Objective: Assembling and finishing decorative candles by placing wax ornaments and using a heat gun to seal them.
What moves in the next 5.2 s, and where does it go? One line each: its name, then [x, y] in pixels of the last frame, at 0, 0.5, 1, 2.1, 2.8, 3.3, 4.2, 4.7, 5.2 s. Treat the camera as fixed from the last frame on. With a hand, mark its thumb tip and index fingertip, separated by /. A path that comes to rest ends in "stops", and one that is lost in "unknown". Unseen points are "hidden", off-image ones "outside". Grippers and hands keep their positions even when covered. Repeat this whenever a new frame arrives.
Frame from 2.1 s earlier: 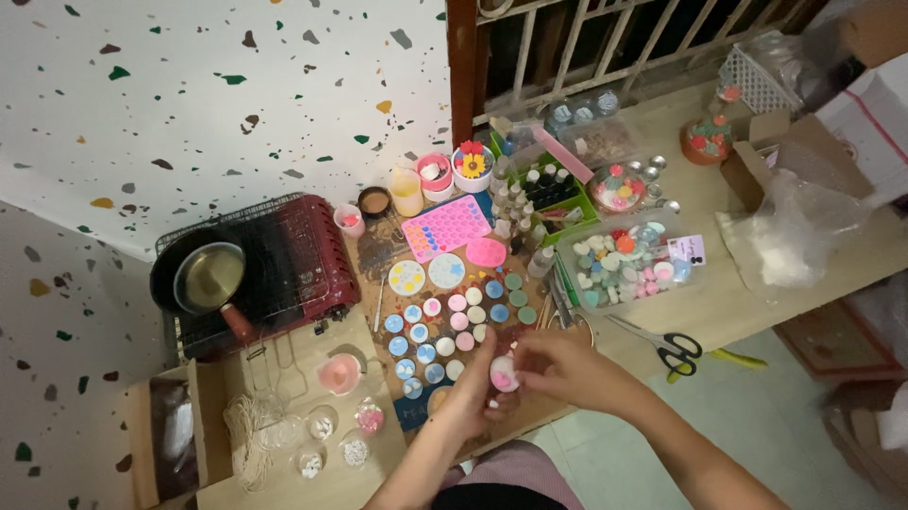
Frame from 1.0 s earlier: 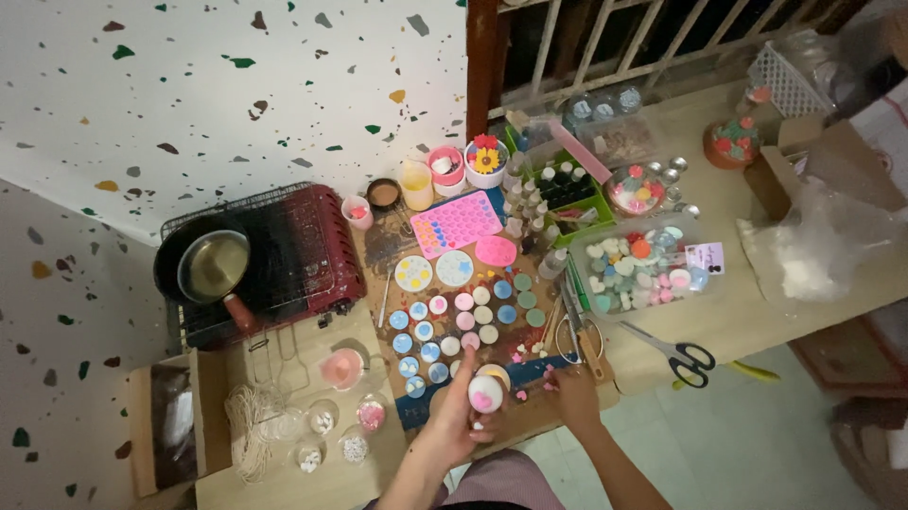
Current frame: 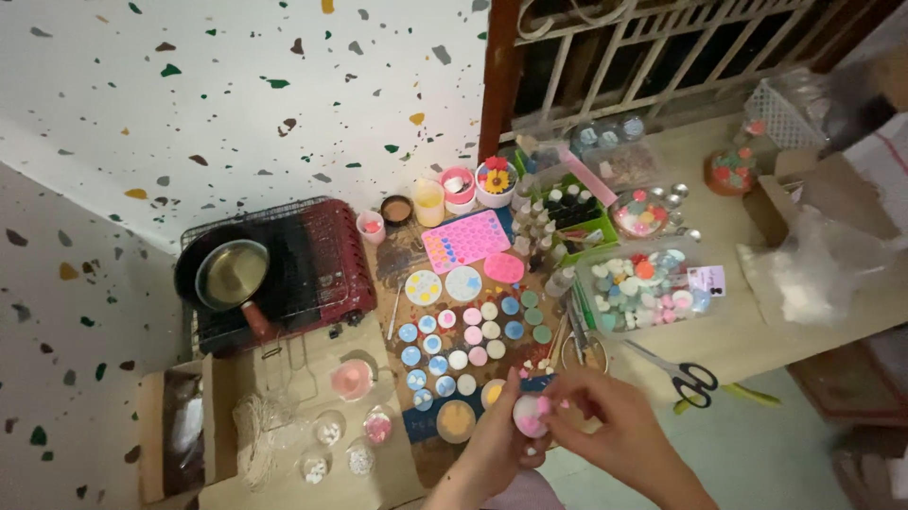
white tealight candle with pink decorations: [532, 415] [539, 427] [546, 430] [544, 415] [560, 434] outside outside outside hidden
pink wax flower: [529, 425] [539, 437] [545, 439] [546, 420] [566, 440] outside outside outside hidden
small pink wax ornament: [543, 405] [541, 420] [543, 426] [539, 409] [553, 424] outside outside outside hidden
left hand: [508, 366]/[542, 412] [518, 367]/[549, 424] [529, 369]/[564, 414] [507, 369]/[556, 415] [521, 381]/[578, 432] outside outside outside unknown
right hand: [552, 422]/[556, 402] [551, 437]/[542, 415] [556, 434]/[544, 426] [539, 434]/[549, 421] [563, 486]/[569, 412] outside outside outside unknown

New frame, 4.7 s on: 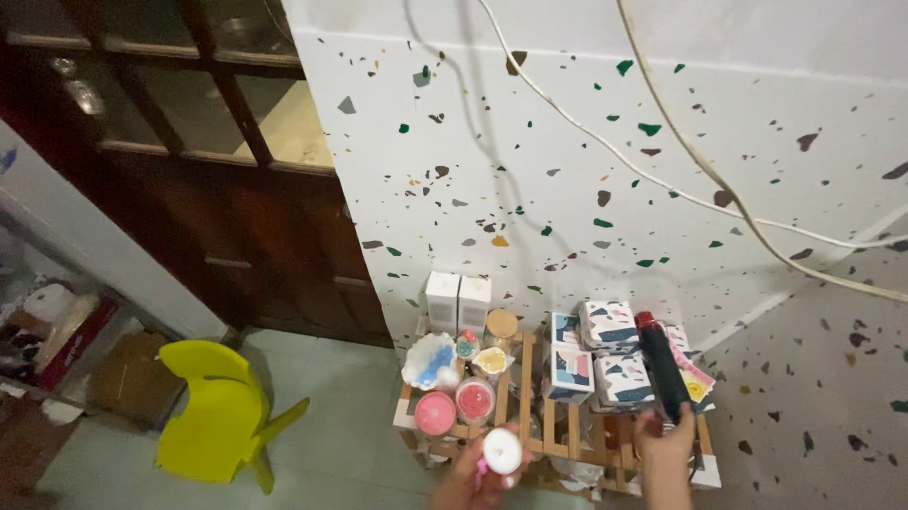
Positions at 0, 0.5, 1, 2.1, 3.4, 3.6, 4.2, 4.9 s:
white tealight candle with pink decorations: [502, 450] [513, 425] [534, 408] [554, 435] [558, 448] [561, 451] [568, 457] [567, 458]
pink wax flower: [478, 480] [487, 450] [512, 449] [531, 475] [534, 486] [538, 488] [543, 494] [544, 495]
small pink wax ornament: [482, 466] [490, 439] [517, 432] [538, 458] [541, 470] [544, 474] [551, 481] [550, 482]
black heat gun with red nozzle: [663, 368] [679, 370] [757, 479] outside [776, 509] [777, 494] [775, 454] [778, 451]
left hand: [485, 438]/[516, 426] [491, 411]/[522, 405] [506, 404]/[547, 396] [525, 426]/[562, 431] [526, 434]/[566, 437] [527, 434]/[573, 442] [534, 437]/[586, 450] [534, 438]/[583, 446]
right hand: [685, 403]/[663, 409] [709, 395]/[707, 410] outside outside outside/[848, 501] outside/[892, 460] [803, 505]/[887, 393] [798, 498]/[882, 390]

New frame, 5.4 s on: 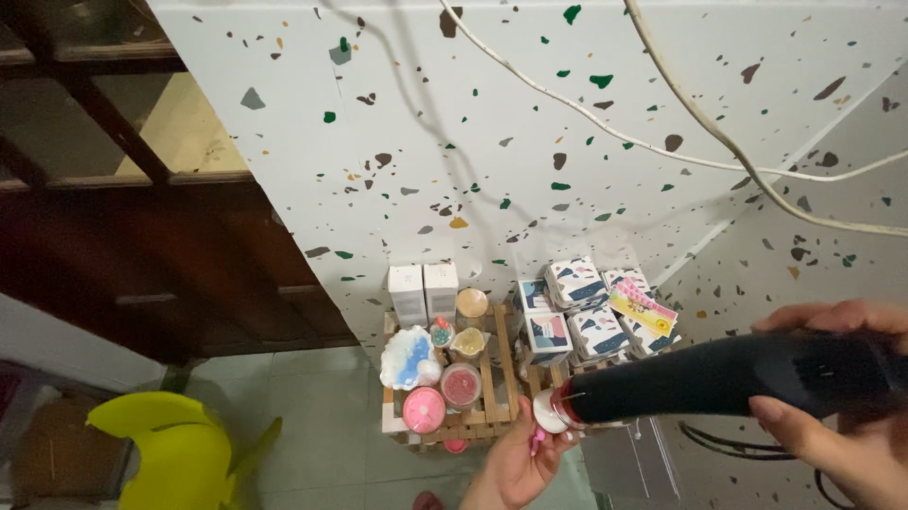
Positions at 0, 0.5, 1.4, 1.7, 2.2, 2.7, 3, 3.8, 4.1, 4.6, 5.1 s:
white tealight candle with pink decorations: [550, 411] [550, 410] [550, 409] [548, 409] [548, 409] [546, 408] [547, 415] [534, 388] [531, 386] [532, 391] [522, 390]
pink wax flower: [533, 448] [534, 447] [533, 446] [532, 445] [532, 446] [530, 446] [526, 449] [528, 441] [527, 439] [538, 438] [549, 436]
small pink wax ornament: [539, 435] [540, 434] [539, 434] [538, 433] [538, 433] [536, 433] [532, 435] [528, 418] [526, 417] [524, 418] [514, 417]
black heat gun with red nozzle: [738, 377] [737, 375] [738, 378] [738, 377] [740, 378] [747, 378] [776, 333] [634, 330] stops
left hand: [520, 400]/[561, 402] [521, 399]/[561, 402] [519, 400]/[562, 401] [519, 398]/[564, 398] [517, 398]/[561, 399] [517, 398]/[562, 397] [519, 406]/[560, 404] [512, 383]/[552, 378] [508, 382]/[547, 373] [510, 386]/[551, 378] [497, 385]/[537, 373]
right hand: [758, 412]/[820, 312] [759, 414]/[817, 312] [766, 412]/[828, 310] [764, 412]/[823, 311] [769, 412]/[825, 315] [779, 407]/[840, 317] [834, 341]/[894, 319] [628, 381]/[620, 380] [570, 450]/[564, 437] [531, 453]/[526, 439] [562, 431]/[550, 436]

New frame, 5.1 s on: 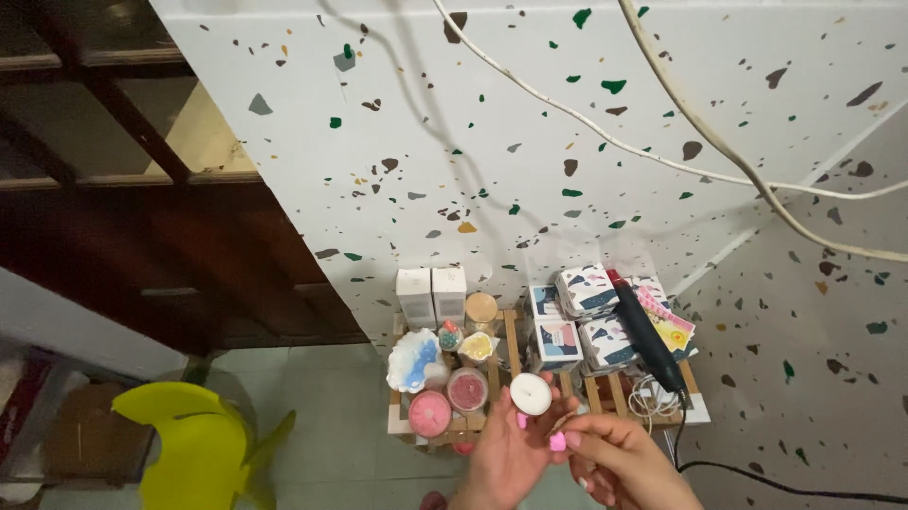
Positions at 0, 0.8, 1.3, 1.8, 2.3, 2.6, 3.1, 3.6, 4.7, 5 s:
white tealight candle with pink decorations: [531, 394] [537, 395] [534, 397] [535, 400] [536, 398] [535, 400] [532, 406] [556, 458] [568, 470] [567, 468]
pink wax flower: [558, 442] [536, 462] [537, 464] [536, 463] [535, 458] [536, 459] [559, 464] [569, 448] stops
left hand: [505, 388]/[547, 377] [510, 390]/[555, 380] [508, 391]/[553, 382] [509, 393]/[552, 383] [512, 392]/[556, 381] [508, 393]/[553, 380] [508, 400]/[551, 389] [523, 431]/[576, 438] [533, 440]/[583, 445] [535, 439]/[581, 442]
right hand: [571, 437]/[559, 441] [542, 480]/[537, 453] [537, 484]/[541, 460] [540, 492]/[538, 451] [544, 478]/[539, 440] [539, 484]/[538, 452] [560, 483]/[554, 451] [577, 469]/[560, 440] [572, 454]/[553, 445] [571, 451]/[553, 446]

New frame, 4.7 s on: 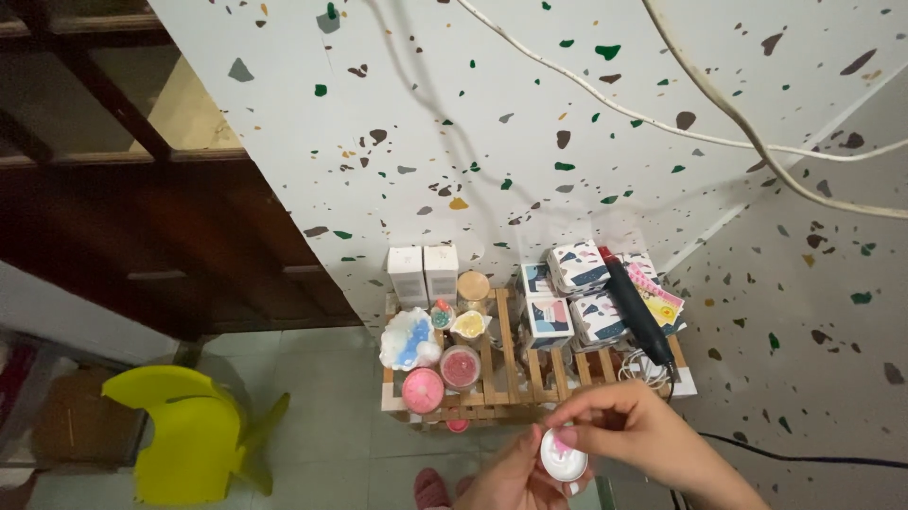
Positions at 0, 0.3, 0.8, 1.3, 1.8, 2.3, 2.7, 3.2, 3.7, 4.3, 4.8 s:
white tealight candle with pink decorations: [563, 455] [562, 453] [528, 399] [531, 405] [553, 420] [553, 419] [557, 418] [556, 414] [552, 403] [480, 385] outside
pink wax flower: [565, 439] [562, 438] [525, 390] [527, 395] [546, 410] [548, 410] [550, 412] [548, 410] [543, 400] [475, 379] outside
small pink wax ornament: hidden hidden [524, 429] [529, 434] [566, 428] [563, 420] [567, 415] [567, 411] [562, 402] [489, 387] outside
left hand: [529, 425]/[578, 429] [531, 425]/[577, 427] [500, 390]/[548, 383] [503, 394]/[560, 385] [528, 413]/[566, 395] [527, 415]/[562, 393] [537, 425]/[550, 386] [538, 423]/[549, 384] [536, 414]/[546, 372] [461, 388]/[486, 365] outside
right hand: [569, 441]/[550, 432] [567, 437]/[550, 432] [563, 452]/[562, 438] [532, 454]/[540, 421] [577, 454]/[569, 418] [581, 444]/[565, 405] [572, 419]/[562, 395] [569, 411]/[561, 393] [605, 373]/[583, 365] [522, 423]/[525, 368] outside

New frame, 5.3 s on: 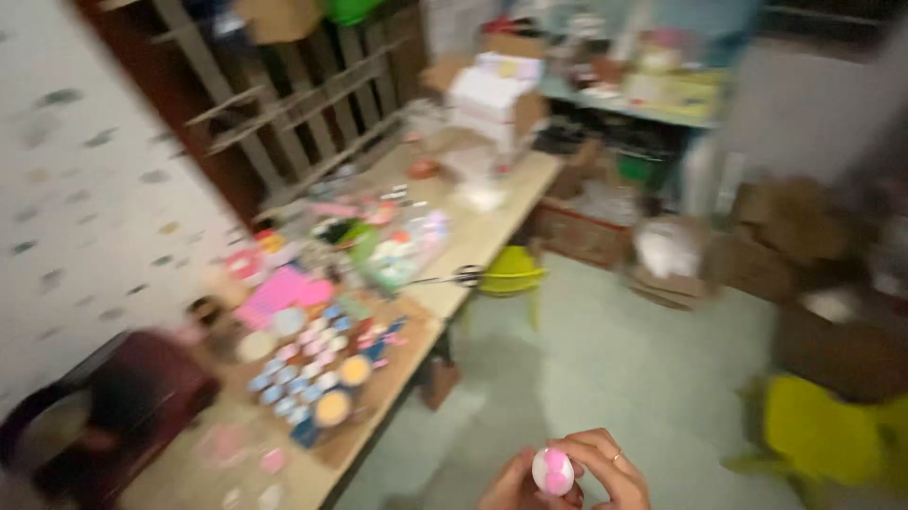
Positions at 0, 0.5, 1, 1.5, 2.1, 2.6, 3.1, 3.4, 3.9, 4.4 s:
white tealight candle with pink decorations: [553, 470] [368, 395] [323, 347] [314, 347] stops
pink wax flower: [555, 460] [365, 391] [321, 346] [312, 347] stops
small pink wax ornament: [555, 482] [369, 399] [324, 348] [315, 348] stops
plain white tealight candle: hidden [330, 361] [330, 361] [330, 361] [312, 367] [318, 383] [311, 380] [309, 372] [315, 374] [324, 361]
left hand: [530, 454]/[573, 477] [346, 432]/[382, 417] [293, 462]/[317, 440] [279, 463]/[306, 442] [292, 423]/[309, 412] [298, 381]/[326, 370] [291, 380]/[316, 366] [290, 371]/[313, 358] [295, 373]/[319, 361] [304, 362]/[325, 348]
right hand: [552, 492]/[546, 462] [376, 414]/[369, 386] [326, 360]/[328, 339] [337, 364]/[336, 347] [312, 378]/[312, 358] [400, 349]/[401, 339] [421, 344]/[419, 338] [412, 353]/[416, 342] [405, 343]/[405, 337] [400, 346]/[400, 334]

